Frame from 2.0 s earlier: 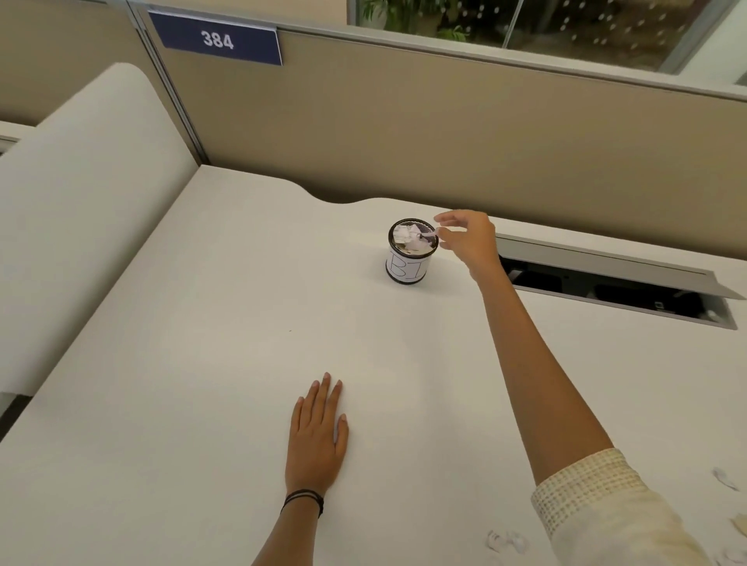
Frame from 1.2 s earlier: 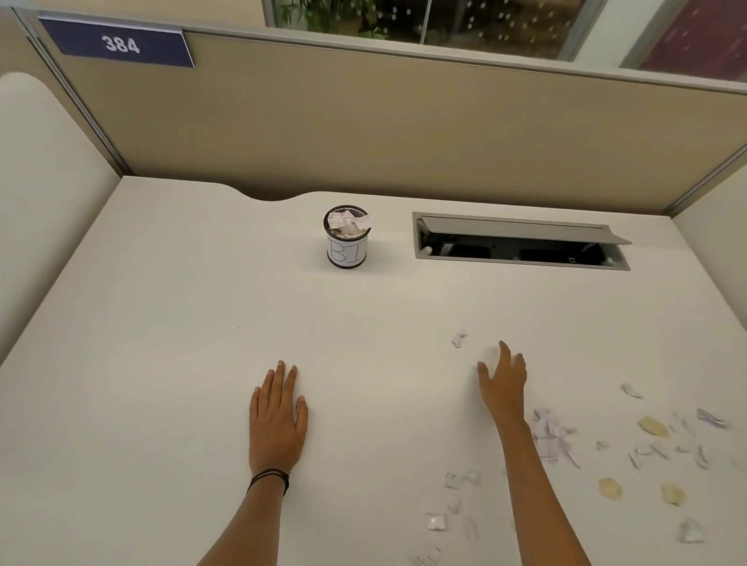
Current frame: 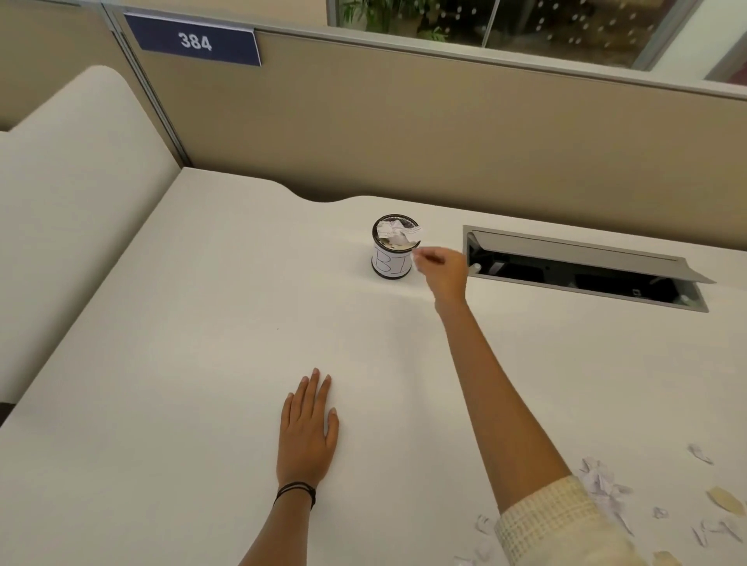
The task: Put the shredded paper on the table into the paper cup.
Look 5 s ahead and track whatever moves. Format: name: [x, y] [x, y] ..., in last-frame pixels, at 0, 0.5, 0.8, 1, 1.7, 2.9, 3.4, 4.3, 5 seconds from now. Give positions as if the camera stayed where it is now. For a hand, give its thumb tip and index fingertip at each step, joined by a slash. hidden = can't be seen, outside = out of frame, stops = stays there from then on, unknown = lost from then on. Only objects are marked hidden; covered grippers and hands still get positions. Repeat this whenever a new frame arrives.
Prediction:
clump of white shredded paper: [603, 488] [603, 488] [603, 488] [589, 478] [541, 447] [395, 225] [399, 224] [385, 229] [394, 234]
right hand: [414, 262]/[412, 255] [455, 270]/[445, 260] [523, 398]/[519, 383] [568, 452]/[574, 434] [536, 459]/[534, 436] [389, 236]/[385, 228] [410, 226]/[409, 212] [364, 242]/[384, 247] [448, 355]/[442, 340]

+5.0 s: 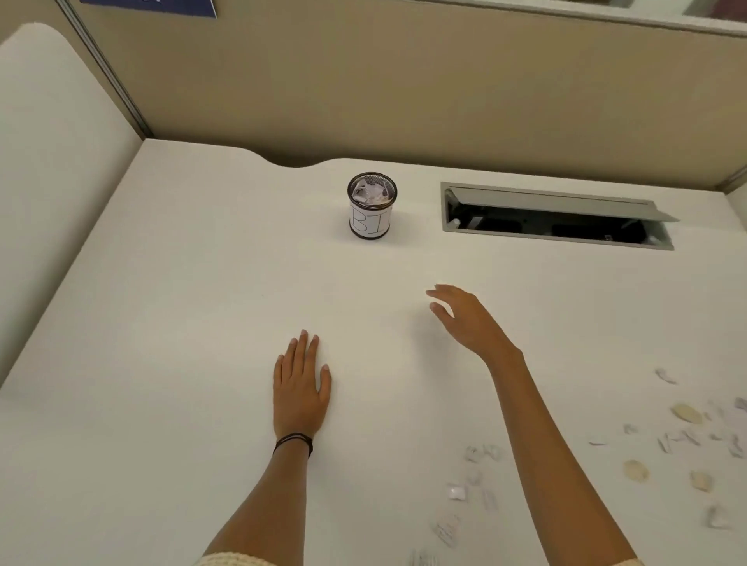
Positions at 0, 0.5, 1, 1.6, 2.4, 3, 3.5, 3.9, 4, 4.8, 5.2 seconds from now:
bunch of printed paper scraps: [465, 488] [465, 488] [448, 519] [428, 555] [450, 443] [413, 268] [376, 182] [371, 192] stops
left hand: [322, 367]/[313, 338] [321, 370]/[313, 340] [322, 392]/[314, 363] [325, 393]/[316, 364] [332, 385]/[325, 353] [333, 370]/[326, 339] stops
right hand: [433, 306]/[426, 293] [468, 488]/[466, 432] [399, 553]/[395, 488] outside/[399, 482] [461, 465]/[450, 462] [406, 263]/[405, 258] [371, 172]/[367, 174] [406, 182]/[389, 176] [420, 208]/[406, 202] [609, 422]/[633, 410] [616, 434]/[638, 416]

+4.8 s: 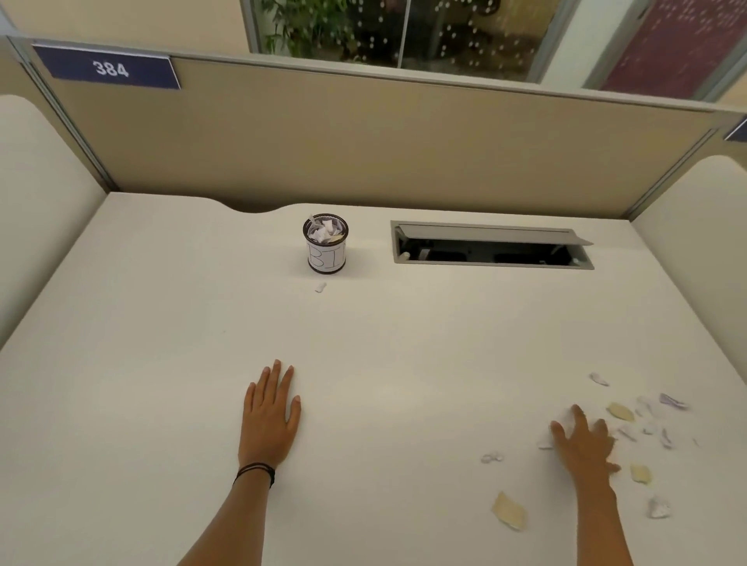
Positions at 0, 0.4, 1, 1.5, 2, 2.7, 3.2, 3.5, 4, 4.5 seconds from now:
tiny white paper scrap: [320, 287] [320, 287] [320, 287] [320, 287] [320, 287] [320, 287] [318, 292] [316, 295] [317, 234] hidden
pinch of white paper shreds: hidden hidden [520, 421] [412, 317] [334, 213] hidden hidden hidden hidden hidden
right hand: [554, 424]/[574, 411] [561, 435]/[577, 417] [528, 424]/[522, 420] [410, 321]/[407, 314] [340, 218]/[332, 211] [312, 236]/[318, 245] [325, 281]/[311, 274] [327, 302]/[319, 300] [321, 237]/[317, 238] [379, 262]/[370, 252]

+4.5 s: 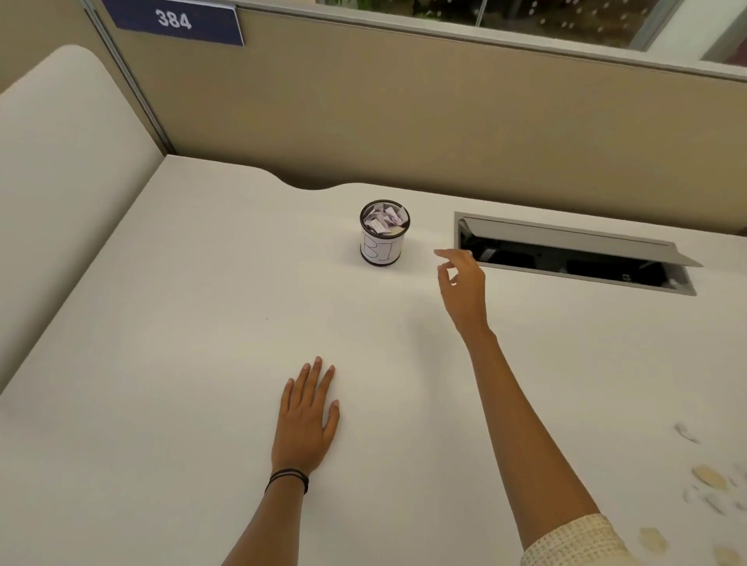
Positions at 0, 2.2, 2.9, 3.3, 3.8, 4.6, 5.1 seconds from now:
yellow scrap bunched with white shreds: [710, 476] [503, 364] [384, 216] stops
crumpled striped paper scrap: outside outside outside outside outside [706, 445] [662, 427]
left hand: [331, 402]/[330, 368] [339, 386]/[334, 353] [339, 386]/[334, 353] [338, 386]/[333, 353] [368, 390]/[365, 360] [464, 389]/[460, 365] [435, 400]/[430, 373]
right hand: [444, 267]/[434, 253] [501, 375]/[491, 369] [388, 214]/[387, 213] [403, 202]/[393, 202] [524, 352]/[508, 337] outside [662, 436]/[661, 420]

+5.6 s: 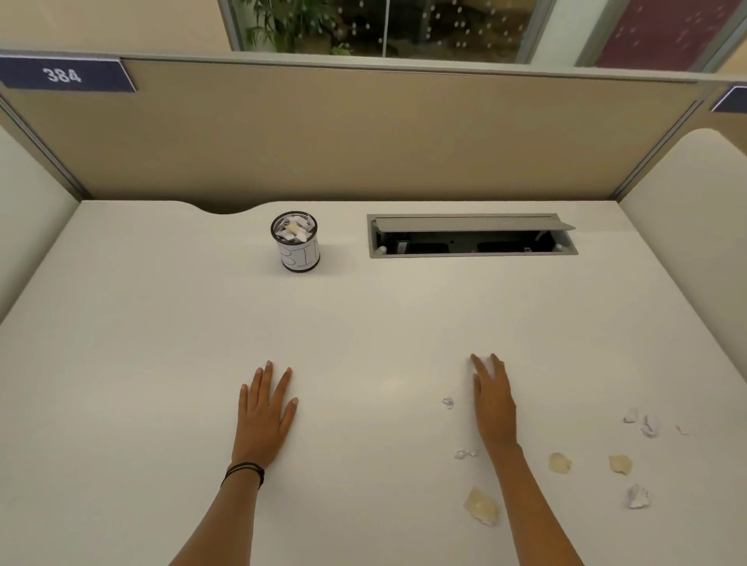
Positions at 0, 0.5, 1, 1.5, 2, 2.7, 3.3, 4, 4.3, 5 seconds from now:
crumpled striped paper scrap: [486, 362] [398, 338] [291, 214] [284, 217] [282, 223] hidden hidden hidden hidden hidden
large yellow scrap with white bits: [482, 506] [482, 506] [482, 506] [482, 506] [482, 506] [482, 506] [482, 506] [482, 506] [482, 506] [476, 490]
left hand: [293, 395]/[285, 372] [277, 385]/[274, 361] [276, 389]/[272, 359] [275, 388]/[271, 359] [276, 388]/[272, 358] [275, 385]/[270, 357] [274, 384]/[269, 357] [279, 417]/[275, 387] stops
right hand: [478, 373]/[476, 353] [413, 345]/[405, 344] [304, 223]/[299, 219] [304, 221]/[300, 227] [276, 246]/[286, 236] [290, 232]/[284, 223] [435, 383]/[430, 364] [480, 450]/[478, 426] [476, 466]/[460, 432] [481, 489]/[471, 484]

